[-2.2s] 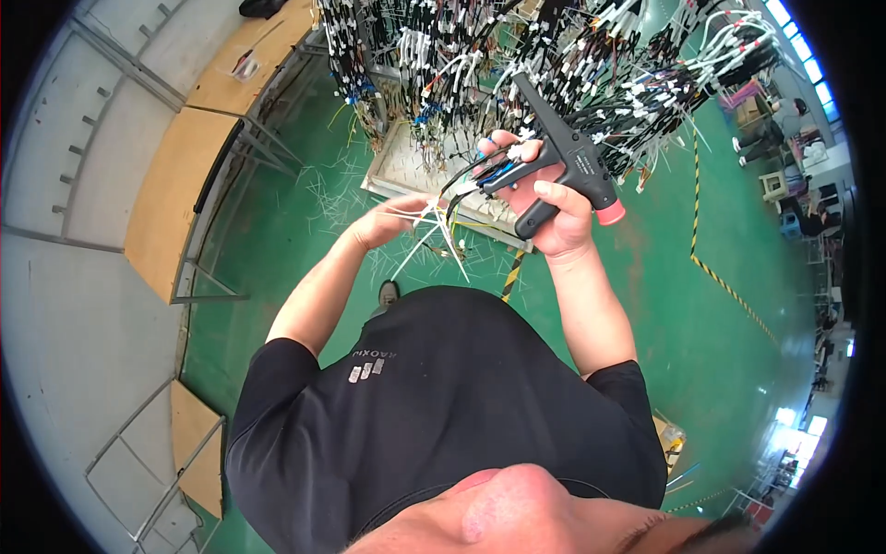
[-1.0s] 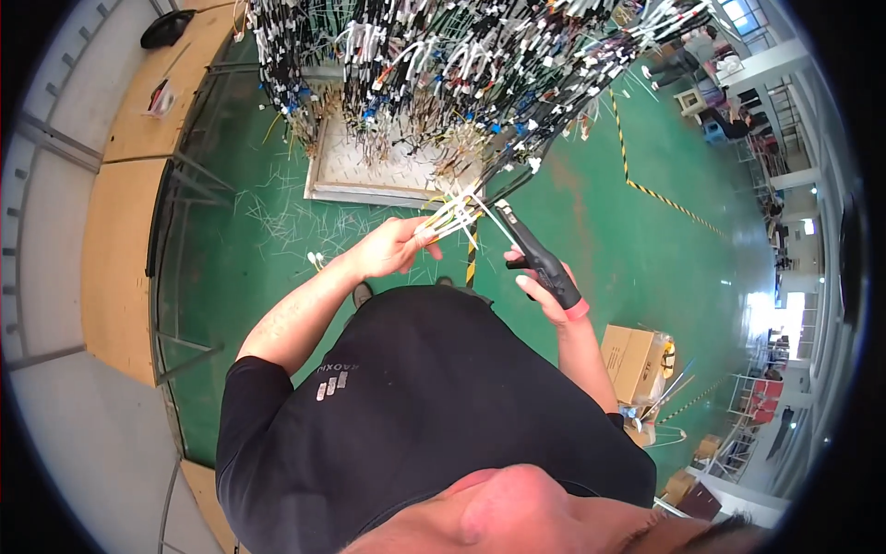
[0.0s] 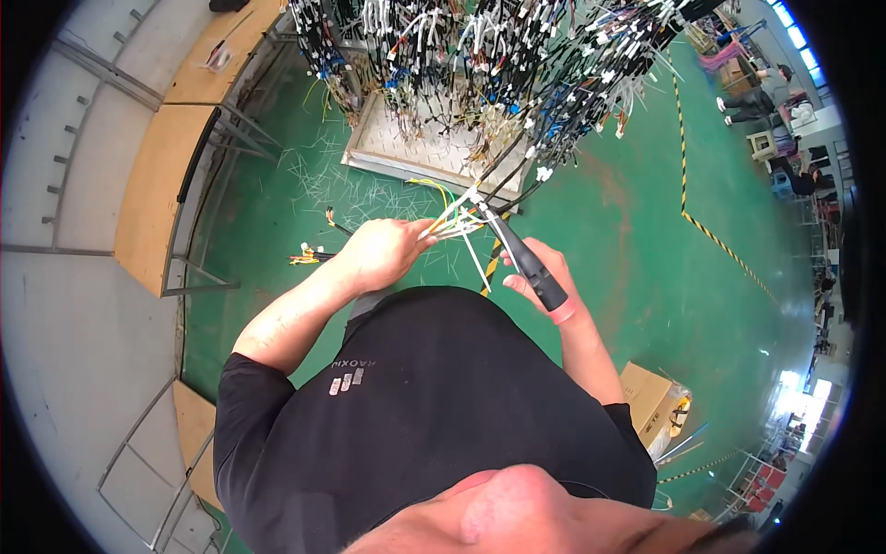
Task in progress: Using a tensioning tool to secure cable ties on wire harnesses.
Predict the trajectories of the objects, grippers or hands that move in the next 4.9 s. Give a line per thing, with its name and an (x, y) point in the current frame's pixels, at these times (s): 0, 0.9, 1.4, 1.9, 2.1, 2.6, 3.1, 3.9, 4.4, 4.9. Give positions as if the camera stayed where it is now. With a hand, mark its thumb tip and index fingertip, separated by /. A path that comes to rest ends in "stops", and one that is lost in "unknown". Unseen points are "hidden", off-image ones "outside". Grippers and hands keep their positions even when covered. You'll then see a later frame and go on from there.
black cable tie gun with red knob: (530, 267) (544, 274) (545, 281) (538, 282) (535, 282) (521, 283) (530, 286) (516, 294) (498, 299) (552, 292)
bunch of black wire harnesses with white ties: (496, 180) (495, 180) (503, 194) (500, 195) (500, 194) (508, 212) (498, 200) (494, 186) (498, 183) (509, 195)
left hand: (433, 241)/(430, 226) (437, 233)/(437, 243) (433, 238)/(433, 226) (434, 235)/(426, 233) (434, 235)/(424, 236) (442, 254)/(439, 251) (427, 242)/(423, 243) (427, 237)/(418, 231) (469, 262)/(454, 242) (452, 245)/(453, 234)
right hand: (503, 276)/(507, 254) (518, 291)/(517, 257) (521, 306)/(512, 273) (515, 308)/(507, 278) (511, 309)/(503, 278) (494, 294)/(495, 283) (506, 305)/(498, 278) (507, 299)/(513, 273) (516, 285)/(510, 269) (532, 316)/(522, 283)

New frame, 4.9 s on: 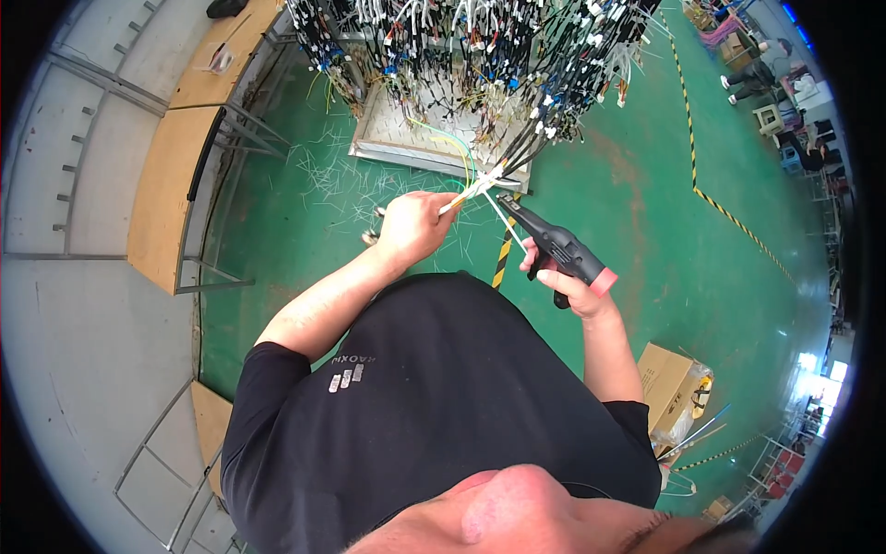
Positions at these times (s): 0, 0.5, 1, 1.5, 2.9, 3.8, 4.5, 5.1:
black cable tie gun with red knob: (561, 249) (538, 258) (531, 263) (508, 259) (543, 235) (522, 214) (586, 215) (633, 72)
bunch of black wire harnesses with white ties: (509, 157) (512, 161) (509, 144) (507, 143) (512, 153) (466, 110) (500, 109) (482, 49)
left hand: (456, 209)/(457, 199) (442, 216)/(455, 195) (447, 201)/(447, 195) (485, 220)/(469, 216) (460, 201)/(444, 199) (410, 170)/(404, 171) (419, 184)/(411, 177) (342, 147)/(332, 149)
right hand: (541, 274)/(529, 242) (523, 276)/(512, 245) (514, 274)/(522, 250) (524, 249)/(521, 225) (519, 258)/(512, 232) (518, 216)/(524, 192) (559, 210)/(568, 201) (614, 74)/(615, 54)

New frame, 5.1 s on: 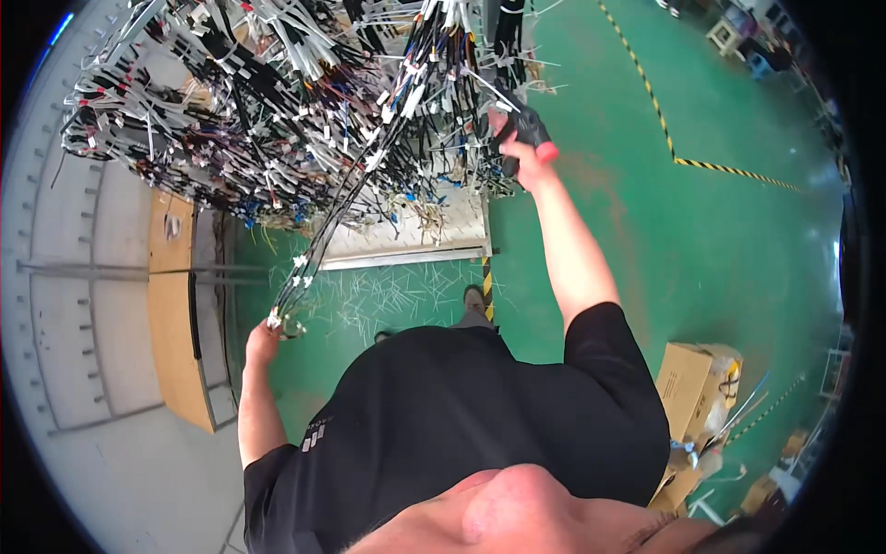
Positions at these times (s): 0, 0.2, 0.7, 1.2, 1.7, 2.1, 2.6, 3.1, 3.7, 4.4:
black cable tie gun with red knob: (526, 132) (505, 105) (511, 124) (575, 175) (584, 197) (598, 190) (596, 167) (562, 160) (487, 179) (422, 104)
bunch of black wire harnesses with white ties: (371, 159) (368, 165) (394, 157) (407, 146) (415, 157) (419, 148) (428, 126) (400, 110) (305, 121) (338, 181)
left hand: (280, 326)/(275, 326) (268, 327)/(264, 327) (274, 315)/(269, 314) (278, 280)/(273, 280) (343, 289)/(338, 287) (356, 307)/(349, 303) (335, 317)/(331, 317) (212, 367)/(209, 368) (60, 413)/(62, 407) (273, 322)/(264, 296)
right hand: (501, 151)/(497, 117) (485, 127)/(480, 101) (502, 152)/(466, 132) (569, 217)/(522, 178) (581, 242)/(513, 171) (600, 231)/(522, 166) (587, 205)/(535, 169) (557, 194)/(525, 152) (454, 219)/(441, 165) (383, 153)/(371, 108)

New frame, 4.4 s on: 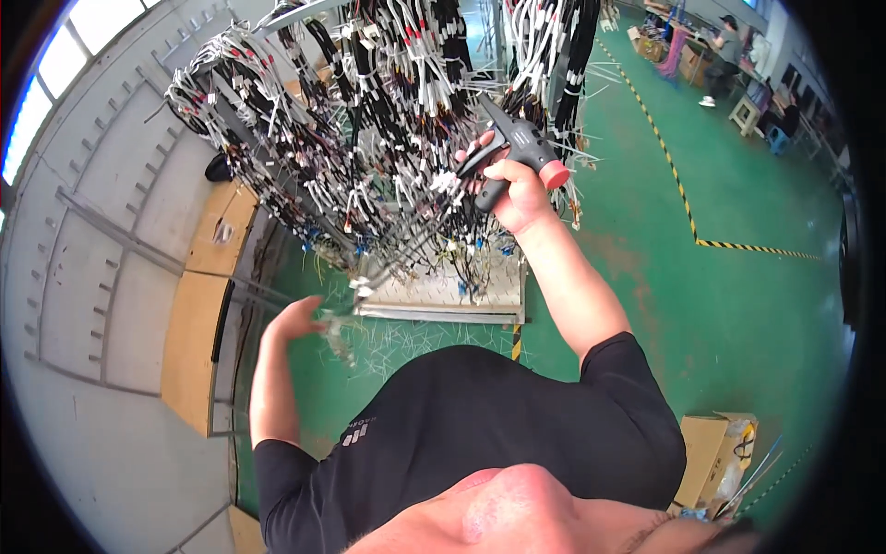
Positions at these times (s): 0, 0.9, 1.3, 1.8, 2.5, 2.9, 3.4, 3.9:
black cable tie gun with red knob: (521, 143) (554, 204) (525, 201) (528, 196) (552, 193) (541, 218) (518, 185) (523, 181)
bunch of black wire harnesses with white ties: (450, 187) (453, 120) (454, 115) (456, 113) (469, 111) (464, 104) (468, 112) (460, 117)
left hand: (324, 326)/(321, 301) (420, 146)/(411, 149) (420, 133)/(417, 152) (437, 124)/(433, 143) (467, 119)/(463, 141) (459, 106)/(455, 129) (472, 38)/(486, 65) (471, 40)/(483, 63)
right hand: (490, 172)/(484, 140) (531, 224)/(520, 190) (503, 218)/(496, 184) (502, 213)/(499, 177) (530, 207)/(517, 202) (515, 232)/(513, 209) (483, 195)/(487, 163) (502, 186)/(488, 160)

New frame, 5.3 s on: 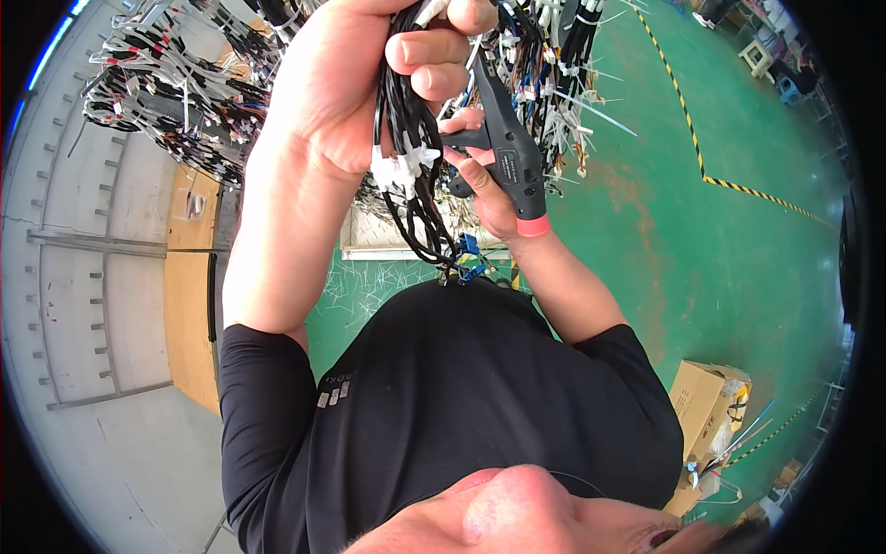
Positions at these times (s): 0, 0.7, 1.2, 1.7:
black cable tie gun with red knob: (509, 152) (501, 145) (549, 127) (500, 150)
bunch of black wire harnesses with white ties: (404, 104) (405, 120) (388, 138) (397, 153)
left hand: outside outside outside/(445, 20) (398, 8)/(450, 32)
right hand: (465, 162)/(466, 109) (456, 162)/(458, 105) (532, 153)/(484, 108) (437, 150)/(449, 109)

